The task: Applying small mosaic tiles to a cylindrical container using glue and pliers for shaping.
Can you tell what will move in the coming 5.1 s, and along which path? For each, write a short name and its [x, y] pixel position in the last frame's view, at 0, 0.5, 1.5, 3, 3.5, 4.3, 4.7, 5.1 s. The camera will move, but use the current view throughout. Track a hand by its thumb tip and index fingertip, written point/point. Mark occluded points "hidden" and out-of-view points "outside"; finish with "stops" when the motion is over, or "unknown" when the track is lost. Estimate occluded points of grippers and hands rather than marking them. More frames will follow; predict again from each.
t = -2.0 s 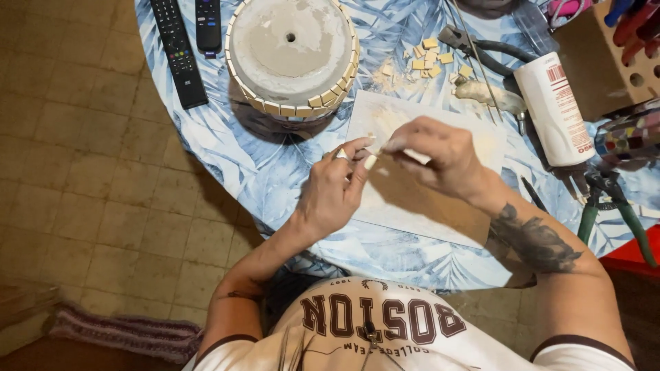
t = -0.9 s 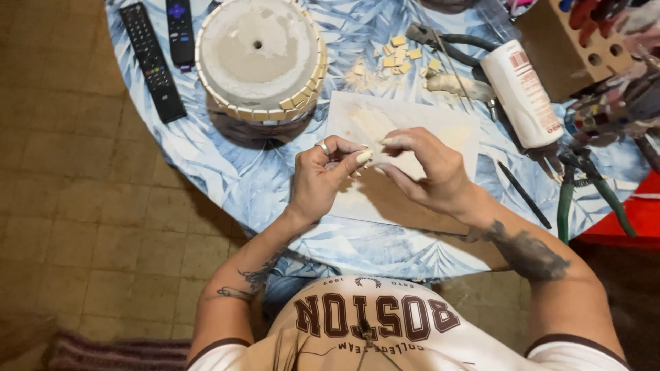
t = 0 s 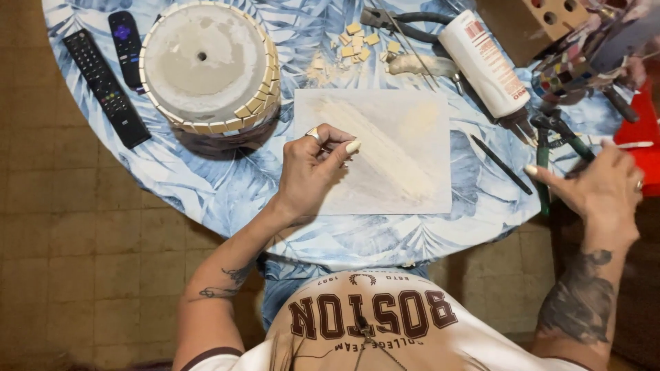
green-handled tile nippers: [555, 142] [551, 145] [394, 126] [390, 124] [390, 122] [416, 122] [421, 127] [422, 124]
small cream mosaic tile: [358, 141] [352, 147] [340, 134] [342, 132] [342, 130] [301, 163] [203, 137] [208, 124]
left hand: [355, 145]/[353, 148] [345, 150]/[349, 148] [329, 139]/[332, 131] [333, 133]/[336, 127] [333, 131]/[336, 128] [289, 170]/[293, 161] [193, 134]/[195, 136] [196, 122]/[202, 121]
right hand: [529, 168]/[609, 145] [539, 182]/[606, 170] [432, 133]/[421, 109] [427, 125]/[424, 118] [429, 123]/[425, 116] [439, 142]/[441, 117] [445, 148]/[443, 117] [440, 145]/[442, 114]

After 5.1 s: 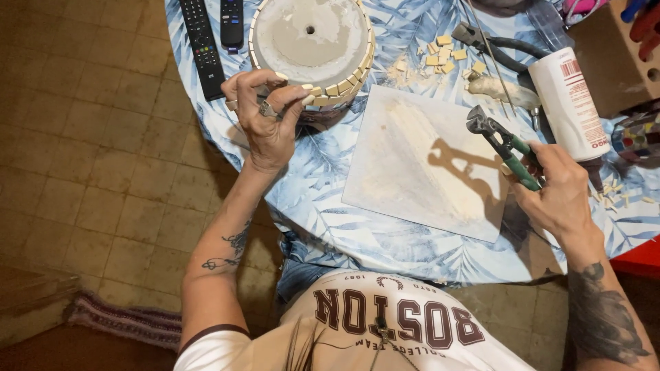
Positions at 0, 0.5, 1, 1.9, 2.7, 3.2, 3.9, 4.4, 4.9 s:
left hand: [303, 89]/[308, 89] [303, 88]/[311, 89] [310, 94]/[309, 91] [310, 97]/[308, 96] [315, 107]/[304, 87] [307, 118]/[303, 88] [310, 111]/[310, 96] stops

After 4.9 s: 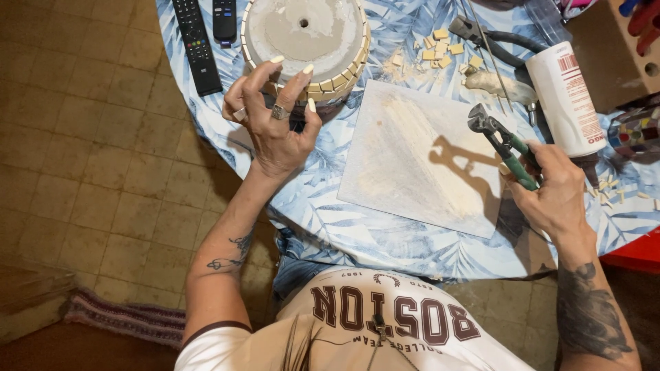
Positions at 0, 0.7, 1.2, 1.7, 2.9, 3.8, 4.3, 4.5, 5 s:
green-handled tile nippers: [505, 144] [506, 144] [506, 144] [505, 145] [504, 147] [478, 149] [478, 150] [476, 150] [480, 154]
small cream mosaic tile: [312, 89] [312, 89] [312, 88] [312, 89] [315, 90] [445, 121] [451, 124] [451, 124] [438, 132]
left hand: [305, 103]/[308, 78] [304, 104]/[307, 80] [304, 106]/[306, 92] [306, 101]/[305, 92] [300, 86]/[314, 90] [440, 121]/[443, 114] [448, 123]/[450, 122] [447, 123]/[448, 124] [439, 122]/[433, 135]
right hand: [511, 174]/[523, 143] [512, 175]/[525, 141] [513, 178]/[524, 142] [510, 177]/[523, 143] [508, 177]/[523, 146] [488, 172]/[495, 147] [490, 175]/[496, 146] [489, 176]/[497, 148] [493, 169]/[500, 156]

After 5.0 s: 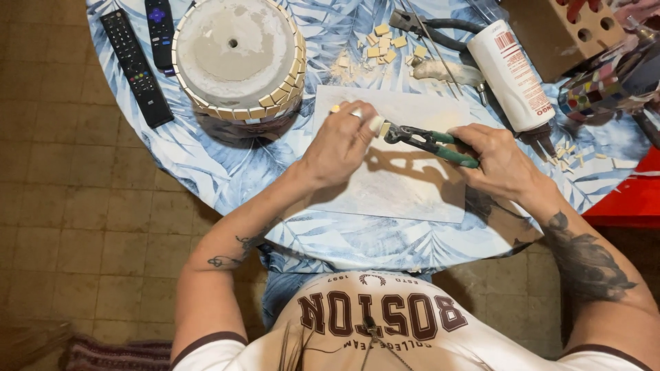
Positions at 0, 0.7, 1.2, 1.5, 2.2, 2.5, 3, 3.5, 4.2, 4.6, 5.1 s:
right hand: [445, 156]/[450, 141] [446, 158]/[455, 149] [439, 153]/[449, 142] [447, 150]/[452, 144] [437, 154]/[439, 139] [437, 155]/[441, 142] [436, 155]/[438, 141] [436, 156]/[437, 139] [438, 158]/[443, 150] [435, 156]/[434, 138] [433, 157]/[433, 138]

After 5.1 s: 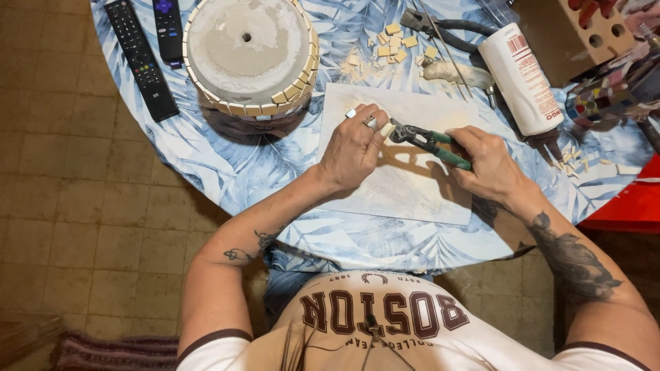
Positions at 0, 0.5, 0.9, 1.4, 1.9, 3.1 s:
green-handled tile nippers: [432, 142] [432, 143] [431, 144] [431, 145] [432, 145] [555, 178]
left hand: [387, 125]/[382, 142] [387, 125]/[383, 142] [386, 127]/[382, 145] [385, 126]/[381, 143] [383, 123]/[381, 142] [347, 161]/[336, 195]
right hand: [445, 159]/[445, 139] [445, 161]/[450, 150] [447, 160]/[450, 153] [445, 162]/[450, 155] [446, 159]/[447, 149] [417, 223]/[429, 196]

